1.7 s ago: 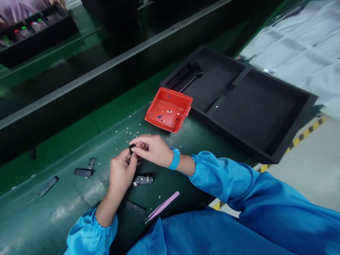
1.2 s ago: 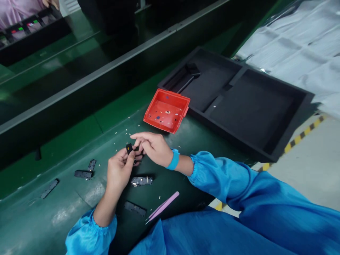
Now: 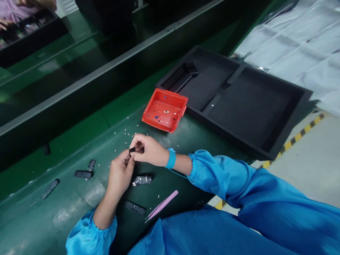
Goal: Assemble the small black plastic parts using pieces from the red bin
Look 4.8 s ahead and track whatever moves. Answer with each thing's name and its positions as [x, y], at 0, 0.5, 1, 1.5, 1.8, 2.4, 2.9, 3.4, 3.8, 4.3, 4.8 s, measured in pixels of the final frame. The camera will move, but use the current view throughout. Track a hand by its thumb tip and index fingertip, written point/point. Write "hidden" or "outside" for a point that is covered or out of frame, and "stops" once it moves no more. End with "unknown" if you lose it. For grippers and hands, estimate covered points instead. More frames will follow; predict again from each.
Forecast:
small black plastic part: [134, 150] [131, 153] [132, 181] [141, 180] stops
small black plastic part: [47, 149] [47, 149] [47, 149] [55, 138] [57, 134] [121, 148] [126, 149] [130, 147] [132, 147] [134, 147] [136, 146]
left hand: [139, 155]/[140, 154] [131, 151]/[132, 148] [139, 190]/[139, 186] [61, 141]/[58, 141] [68, 136]/[68, 137] [128, 149]/[125, 142] [135, 152]/[136, 155] [135, 152]/[137, 149] [136, 153]/[137, 148] [135, 153]/[136, 148] [135, 153]/[137, 153]
right hand: [132, 154]/[133, 150] [133, 156]/[135, 157] [141, 183]/[143, 185] [133, 175]/[136, 166] [131, 166]/[136, 164] [134, 146]/[134, 145] [131, 149]/[129, 146] [133, 148]/[129, 144] [132, 149]/[127, 145] [132, 150]/[127, 147] [138, 146]/[130, 146]

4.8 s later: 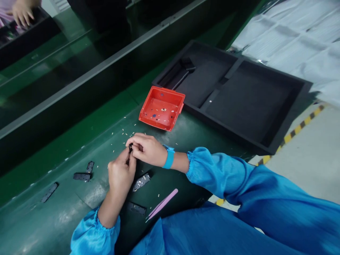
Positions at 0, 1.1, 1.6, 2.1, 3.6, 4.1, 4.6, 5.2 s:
small black plastic part: [131, 148] [130, 148] [130, 146] [130, 148] [129, 194] hidden hidden hidden
small black plastic part: hidden hidden hidden hidden hidden hidden [99, 132] [130, 149]
left hand: [133, 153]/[135, 153] [134, 152]/[135, 146] [133, 149]/[133, 144] [134, 151]/[136, 145] [140, 193]/[135, 181] [77, 126]/[83, 117] [98, 132]/[98, 129] [134, 153]/[135, 149]
right hand: [136, 146]/[127, 146] [131, 148]/[129, 146] [132, 143]/[127, 141] [129, 148]/[125, 147] [140, 187]/[143, 189] [134, 192]/[137, 174] [131, 158]/[134, 158] [130, 150]/[128, 147]

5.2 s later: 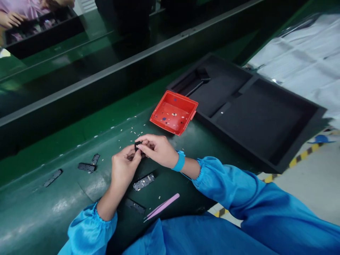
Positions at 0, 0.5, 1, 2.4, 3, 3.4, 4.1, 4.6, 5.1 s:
small black plastic part: [138, 146] [140, 146] [140, 151] [138, 147] [139, 147] [139, 148] [131, 151] [134, 181] hidden
left hand: [141, 150]/[143, 147] [140, 148]/[143, 145] [139, 147]/[143, 150] [140, 152]/[142, 152] [142, 150]/[141, 145] [142, 150]/[142, 146] [135, 151]/[132, 148] [131, 184]/[124, 185] [142, 192]/[135, 172]
right hand: [138, 147]/[136, 144] [139, 144]/[139, 142] [139, 144]/[139, 143] [138, 149]/[134, 146] [140, 147]/[138, 144] [138, 147]/[138, 145] [137, 155]/[141, 147] [145, 183]/[146, 184] [152, 189]/[151, 185]

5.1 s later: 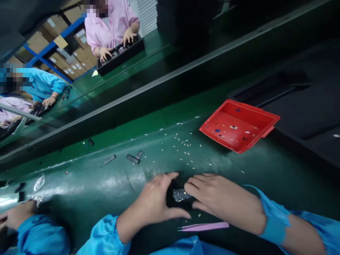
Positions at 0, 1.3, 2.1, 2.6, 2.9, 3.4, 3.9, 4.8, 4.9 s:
left hand: [181, 196]/[176, 174] [185, 158]/[187, 154] [185, 158]/[187, 154] [186, 156]/[186, 150] [188, 158]/[189, 156] [184, 160]/[187, 161] [188, 156]/[188, 151] [190, 157]/[191, 158] [190, 156]/[191, 159]
right hand: [192, 199]/[192, 193] [184, 152]/[179, 149] [182, 153]/[179, 150] [197, 147]/[184, 143] [183, 153]/[180, 150] [184, 152]/[180, 152] [188, 148]/[183, 145] [182, 152]/[181, 149] [182, 152]/[181, 149]

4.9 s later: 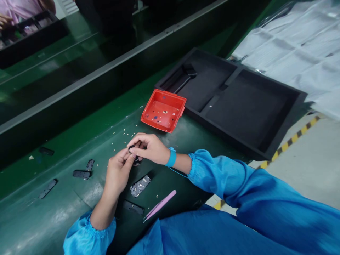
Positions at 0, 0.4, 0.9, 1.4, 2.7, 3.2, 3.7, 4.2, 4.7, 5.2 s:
small black plastic part: [132, 151] [134, 150] [130, 178] [132, 189] hidden hidden hidden hidden hidden hidden
stack of black plastic parts with silver patches: [140, 186] [140, 186] [140, 186] [138, 189] [194, 66] [189, 62] [184, 64] [184, 66] [183, 66] hidden
left hand: [137, 152]/[140, 154] [136, 156]/[139, 153] [127, 176]/[123, 171] [138, 191]/[130, 191] unknown
right hand: [129, 151]/[129, 148] [132, 155]/[131, 149] [138, 180]/[140, 181] [147, 181]/[141, 181] [191, 67]/[195, 67] [180, 68]/[188, 67] [174, 73]/[182, 65] [183, 83]/[181, 60] [184, 80]/[178, 60] [181, 80]/[169, 65]

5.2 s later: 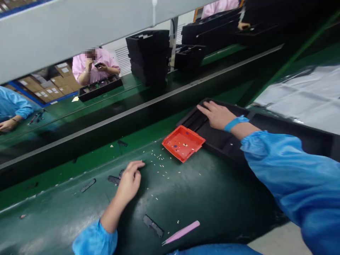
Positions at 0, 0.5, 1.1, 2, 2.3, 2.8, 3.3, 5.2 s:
small black plastic part: [122, 143] [128, 139] [154, 165] [156, 164] [154, 164] [155, 164] [154, 165] hidden
left hand: [137, 170]/[145, 164] [125, 143]/[128, 142] [157, 171]/[158, 170] [157, 172]/[156, 167] stops
right hand: [208, 117]/[197, 106] [150, 182]/[149, 185] [152, 169]/[151, 166] [161, 163]/[153, 161] [155, 168]/[154, 170] [156, 169]/[157, 169] [152, 168]/[150, 167] [263, 207]/[269, 200]

